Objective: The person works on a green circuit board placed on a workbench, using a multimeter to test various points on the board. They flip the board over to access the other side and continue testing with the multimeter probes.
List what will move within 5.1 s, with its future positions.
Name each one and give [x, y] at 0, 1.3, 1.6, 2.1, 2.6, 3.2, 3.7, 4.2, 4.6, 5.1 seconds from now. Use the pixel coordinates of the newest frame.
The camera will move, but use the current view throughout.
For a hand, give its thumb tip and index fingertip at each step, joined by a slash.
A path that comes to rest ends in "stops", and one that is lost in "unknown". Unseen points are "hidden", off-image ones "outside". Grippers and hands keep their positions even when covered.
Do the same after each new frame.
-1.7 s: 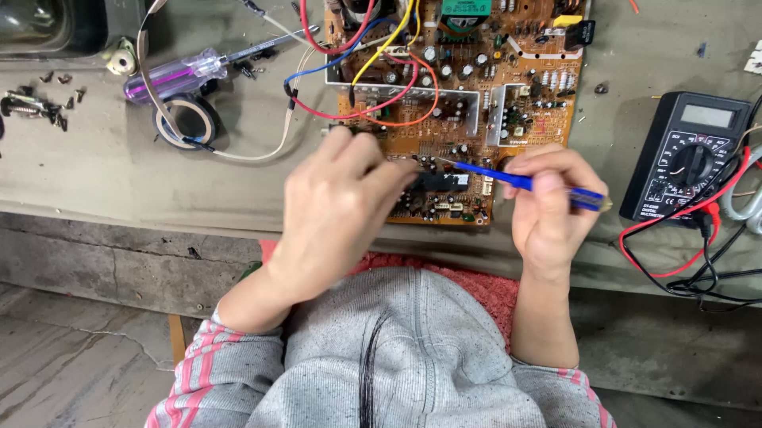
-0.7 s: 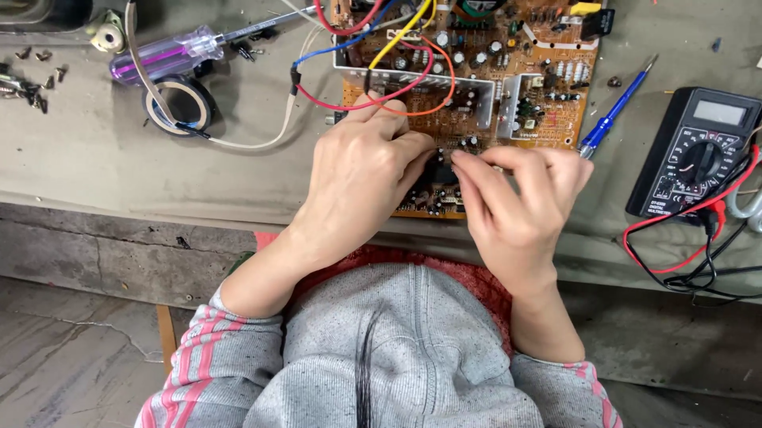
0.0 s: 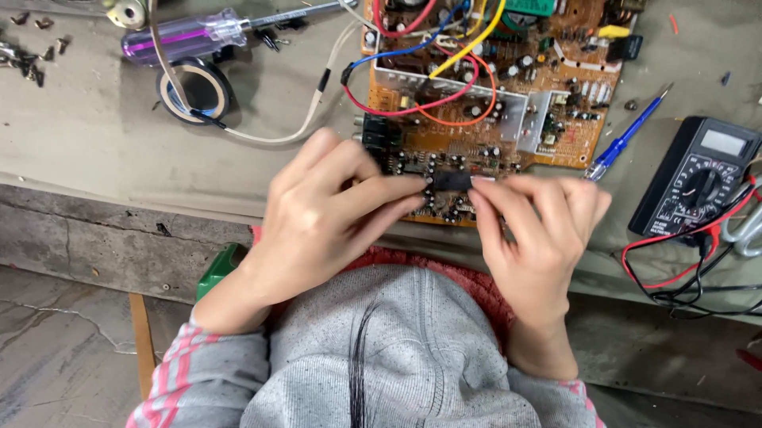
left hand: [416, 199]/[420, 174] [368, 214]/[373, 189] [368, 214]/[372, 190] [365, 211]/[369, 189] [367, 234]/[367, 191] [400, 165]/[387, 165] [402, 162]/[394, 166] [401, 162]/[396, 156] [393, 162]/[375, 171] [386, 140]/[383, 135]
right hand: [471, 185]/[477, 184] [419, 175]/[425, 180] [432, 177]/[437, 176] [404, 175]/[404, 177] [402, 176]/[409, 175] [411, 173]/[418, 187] [412, 178]/[419, 181] [413, 179]/[417, 181] [412, 178]/[411, 172] [404, 180]/[408, 178]

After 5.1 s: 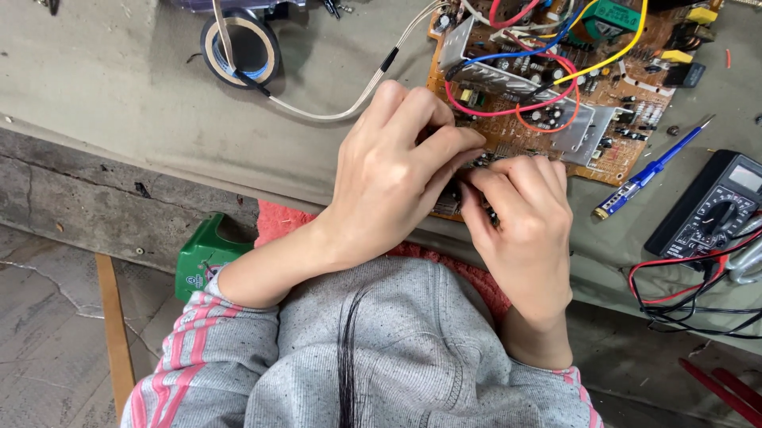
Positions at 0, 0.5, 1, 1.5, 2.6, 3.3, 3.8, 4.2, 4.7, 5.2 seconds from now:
left hand: [476, 139]/[472, 133] [477, 202]/[484, 188] [446, 231]/[445, 201] [487, 268]/[474, 220] [498, 176]/[495, 174] [487, 203]/[482, 190] [462, 205]/[450, 203] [462, 206]/[446, 205] stops
right hand: [465, 180]/[470, 178] [486, 202]/[496, 186] [519, 240]/[525, 232] [486, 231]/[492, 226] [479, 202]/[486, 206] [491, 212]/[495, 211] [474, 210]/[478, 213] [474, 208]/[478, 210] [467, 202]/[470, 208] [468, 200]/[471, 206]

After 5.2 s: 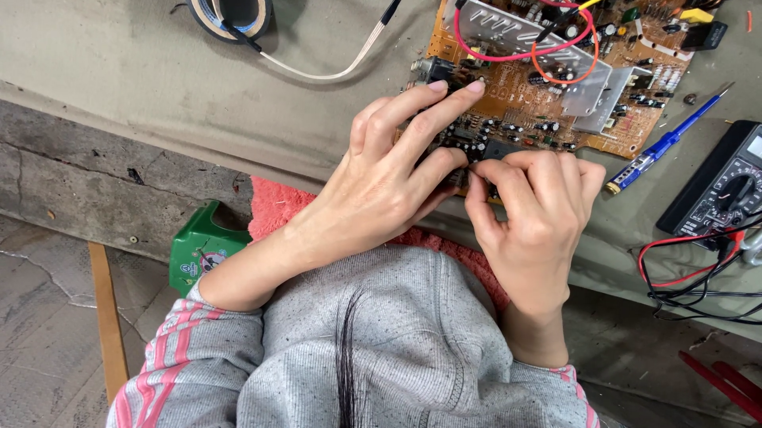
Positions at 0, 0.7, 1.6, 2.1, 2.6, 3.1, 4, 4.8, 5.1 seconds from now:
green and brown circuit board: [567, 55] [567, 55] [567, 55] [567, 55] [567, 55] [567, 55] [652, 52] outside outside
blue tester screwdriver: [668, 140] [668, 140] [668, 140] [668, 140] [664, 147] [663, 260] [737, 222] outside outside
left hand: [467, 169]/[452, 162] [439, 157]/[445, 155] [453, 184]/[449, 153] [469, 197]/[459, 162] [461, 181]/[457, 151] [461, 187]/[448, 153] [747, 147]/[664, 104] unknown
right hand: [476, 164]/[480, 170] [486, 176]/[470, 168] [549, 187]/[536, 173] [532, 194]/[537, 173] [682, 158]/[670, 149] [686, 245]/[682, 246] outside outside outside

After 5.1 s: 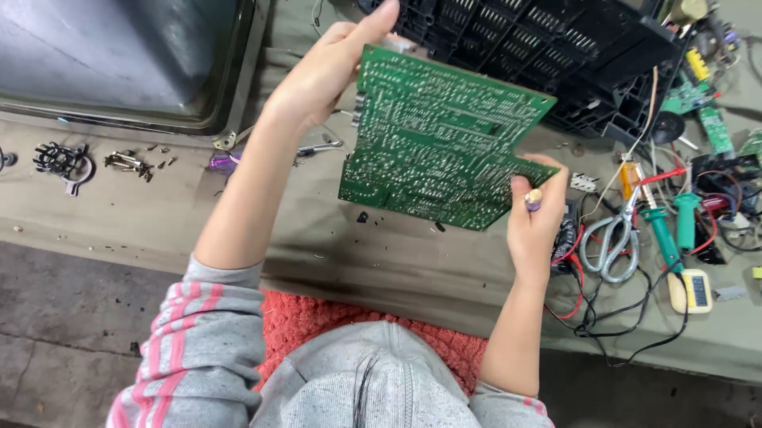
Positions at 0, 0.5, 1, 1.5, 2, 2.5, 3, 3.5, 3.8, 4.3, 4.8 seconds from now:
green and brown circuit board: [443, 143] [448, 117] [452, 116] [416, 144] [403, 162] [407, 147] [421, 154] [419, 153] [415, 154] stops
blue tester screwdriver: [533, 200] [536, 183] [537, 197] [440, 265] [436, 276] [519, 237] [501, 205] [568, 195] [581, 271] [512, 256] [508, 250]
black digital multimeter: [564, 238] [564, 238] [564, 238] [564, 238] [564, 238] [564, 238] [564, 238] [564, 238] [564, 238] [514, 208] [513, 203]
left hand: [397, 9]/[390, 72] [340, 95]/[362, 69] [369, 145]/[366, 120] [370, 73]/[395, 66] [408, 82]/[424, 85] [351, 114]/[322, 64] [351, 152]/[342, 121] [345, 150]/[337, 124] stops
right hand: [523, 176]/[525, 160] [531, 153]/[527, 157] [534, 164]/[519, 173] [419, 245]/[420, 246] [427, 241]/[374, 267] [501, 212]/[501, 203] [492, 190]/[502, 173] [565, 167]/[567, 163] [551, 249]/[575, 261] [495, 243]/[507, 253] [491, 237]/[498, 251]

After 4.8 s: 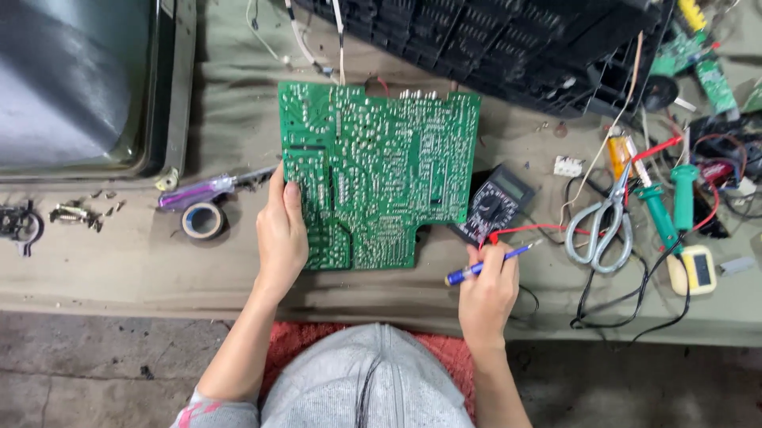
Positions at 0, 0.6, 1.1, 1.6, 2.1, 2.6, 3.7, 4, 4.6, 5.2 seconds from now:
blue tester screwdriver: [491, 262] [517, 247] [498, 214] [493, 215] [492, 216] [522, 218] [543, 154] stops
red multimeter probe: [657, 147] [657, 147] [657, 147] [657, 147] [657, 147] [657, 147] [657, 147] [658, 166] [550, 194] [539, 203]
silver scissors: [605, 221] [605, 221] [605, 221] [605, 221] [605, 221] [605, 221] [605, 221] [609, 217] [564, 240] [559, 234]
left hand: [290, 187]/[288, 159] [289, 183]/[289, 156] [289, 183]/[286, 155] [408, 249]/[426, 233] [447, 257]/[461, 240] [446, 256]/[468, 233] [440, 261]/[465, 235] [445, 256]/[466, 235] [431, 272]/[471, 241] [484, 282]/[499, 272]
right hand: [472, 248]/[481, 262] [496, 218]/[511, 218] [483, 196]/[493, 214] [477, 203]/[490, 216] [476, 206]/[491, 215] [491, 209]/[499, 194] [558, 236]/[561, 214] [558, 222]/[561, 216] [484, 297]/[486, 297] [558, 245]/[584, 227]

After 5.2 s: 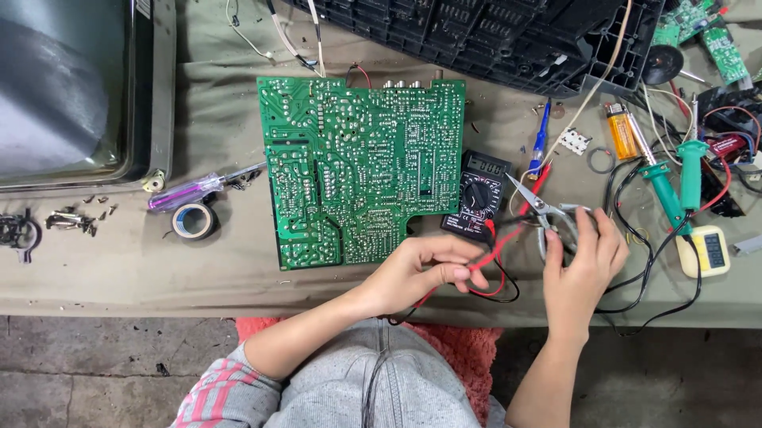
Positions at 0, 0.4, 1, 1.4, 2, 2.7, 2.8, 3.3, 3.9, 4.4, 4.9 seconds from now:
red multimeter probe: [536, 188] [484, 293] [460, 338] [367, 358] [225, 245] [276, 242] [273, 242] [268, 239] [273, 235] [278, 235] [281, 234]
black multimeter probe: [524, 220] [541, 296] [516, 347] [438, 403] [455, 302] [363, 256] [362, 254] [349, 256] [347, 253] [437, 268] [553, 229]
left hand: [470, 272]/[487, 261] [449, 296]/[469, 291] [408, 346]/[426, 349] [385, 313]/[413, 293] [205, 281]/[233, 264] [288, 248]/[288, 246] [286, 249]/[283, 247] [281, 243]/[281, 243] stops
right hand: [553, 231]/[580, 211] [557, 239]/[577, 215] [493, 321]/[481, 322] [402, 357]/[385, 337] [426, 264]/[423, 263] [341, 238]/[352, 244] [341, 237]/[351, 241] [328, 242]/[333, 242] [326, 239]/[330, 239] [407, 221]/[404, 209] [530, 196]/[530, 198]

